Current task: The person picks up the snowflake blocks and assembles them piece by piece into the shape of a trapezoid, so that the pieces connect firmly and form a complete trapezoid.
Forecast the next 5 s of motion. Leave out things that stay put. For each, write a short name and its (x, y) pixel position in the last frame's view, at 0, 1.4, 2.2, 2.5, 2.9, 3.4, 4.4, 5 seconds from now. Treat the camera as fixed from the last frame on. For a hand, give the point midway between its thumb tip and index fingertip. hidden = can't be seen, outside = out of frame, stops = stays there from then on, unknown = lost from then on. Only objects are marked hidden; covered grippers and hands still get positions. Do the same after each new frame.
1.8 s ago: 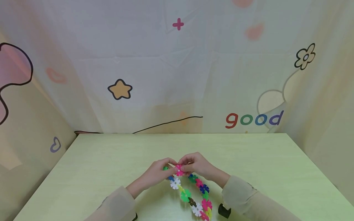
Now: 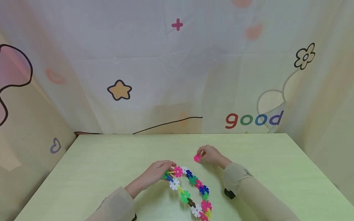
pink snowflake block: (197, 158) (199, 163) (189, 171) stops
left hand: (177, 160) (180, 165) (180, 164) (180, 164) stops
right hand: (198, 155) (200, 158) (191, 165) stops

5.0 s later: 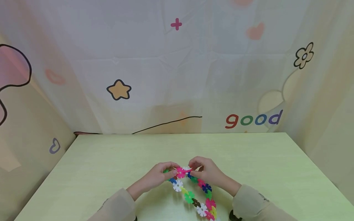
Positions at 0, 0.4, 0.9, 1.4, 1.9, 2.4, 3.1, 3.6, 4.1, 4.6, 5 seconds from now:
left hand: (181, 166) (181, 166) (181, 166) (179, 167) (183, 171) (187, 171) (187, 172) (189, 172) (188, 170) (187, 168) (185, 167)
right hand: (190, 166) (193, 165) (190, 168) (193, 163) (192, 158) (190, 161) (187, 161) (187, 162) (190, 161) stops

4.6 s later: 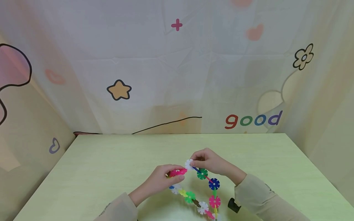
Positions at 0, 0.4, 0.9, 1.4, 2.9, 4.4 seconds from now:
multicolored snowflake block assembly: (195, 189) (195, 189) (194, 190) (196, 192) (195, 193) (185, 177)
pink snowflake block: (183, 171) (182, 170) (181, 169) (183, 172) (182, 171) (170, 163)
left hand: (186, 168) (185, 167) (185, 167) (186, 170) (185, 169) (170, 157)
right hand: (190, 161) (191, 161) (190, 163) (191, 165) (188, 165) (206, 179)

